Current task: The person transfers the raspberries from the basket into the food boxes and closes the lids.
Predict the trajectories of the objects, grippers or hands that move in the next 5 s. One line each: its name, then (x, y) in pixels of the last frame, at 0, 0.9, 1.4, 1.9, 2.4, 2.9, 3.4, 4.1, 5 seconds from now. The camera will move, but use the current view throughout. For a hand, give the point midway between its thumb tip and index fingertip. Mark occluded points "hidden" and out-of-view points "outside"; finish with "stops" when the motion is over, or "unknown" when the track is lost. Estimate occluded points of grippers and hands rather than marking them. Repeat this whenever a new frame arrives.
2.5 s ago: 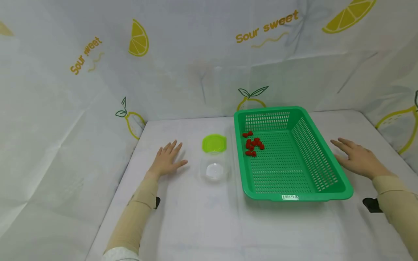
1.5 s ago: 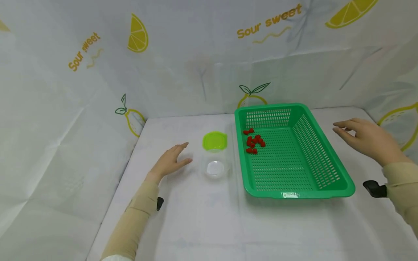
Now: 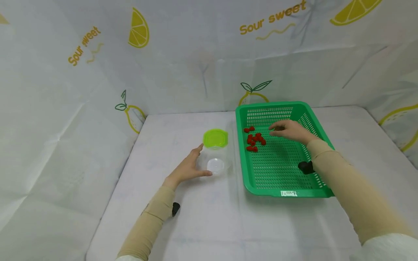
red raspberry: (263, 143) (263, 143) (263, 143) (263, 143) (263, 142) (264, 142) (263, 135) (255, 129) (227, 120)
right hand: (275, 131) (270, 141) (269, 142) (268, 142) (269, 143) (270, 143) (267, 139) (261, 130) (232, 121)

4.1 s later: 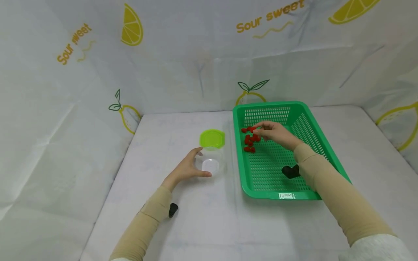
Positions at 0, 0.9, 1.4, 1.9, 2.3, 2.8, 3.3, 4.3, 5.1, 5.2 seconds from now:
red raspberry: (252, 129) (223, 120) (211, 127) (203, 142) (203, 148) (205, 155) (204, 158) (213, 160) stops
right hand: (258, 131) (229, 122) (216, 127) (209, 142) (208, 148) (210, 156) (209, 159) (210, 159) (216, 139) (220, 135)

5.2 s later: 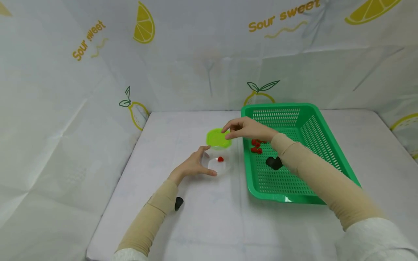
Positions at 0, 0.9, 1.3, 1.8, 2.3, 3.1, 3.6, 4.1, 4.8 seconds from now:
red raspberry: (259, 151) (259, 151) (259, 151) (259, 151) (260, 150) (260, 149) (263, 138) (256, 130) (229, 122)
right hand: (229, 135) (268, 136) (267, 146) (268, 150) (266, 151) (266, 150) (267, 142) (262, 130) (236, 122)

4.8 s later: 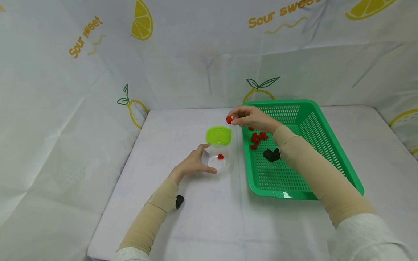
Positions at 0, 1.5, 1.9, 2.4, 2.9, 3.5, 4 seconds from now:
red raspberry: (229, 120) (212, 145) (212, 149) (215, 154) (213, 158) stops
right hand: (236, 120) (217, 146) (217, 150) (220, 154) (220, 153) (218, 145) (243, 122)

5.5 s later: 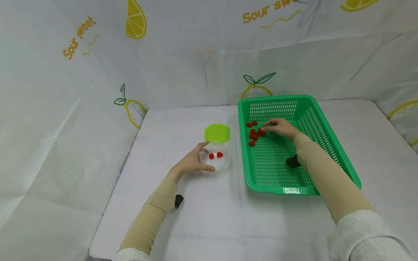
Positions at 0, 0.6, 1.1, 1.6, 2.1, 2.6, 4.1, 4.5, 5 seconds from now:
red raspberry: (263, 134) (263, 134) (264, 135) (264, 135) (265, 135) (266, 132) (236, 116) (224, 121) (214, 128)
right hand: (267, 128) (270, 130) (270, 134) (268, 134) (269, 136) (270, 135) (242, 116) (230, 122) (220, 129)

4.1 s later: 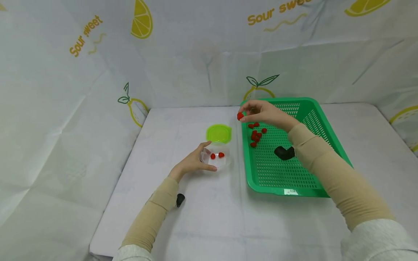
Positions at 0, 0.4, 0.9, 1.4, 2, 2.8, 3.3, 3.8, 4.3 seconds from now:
red raspberry: (240, 116) (228, 122) (218, 128) (214, 139) (215, 147) (213, 134) (212, 140) (208, 141) (209, 143)
right hand: (246, 116) (233, 122) (223, 129) (220, 140) (219, 149) (217, 135) (216, 141) (213, 141) (214, 144)

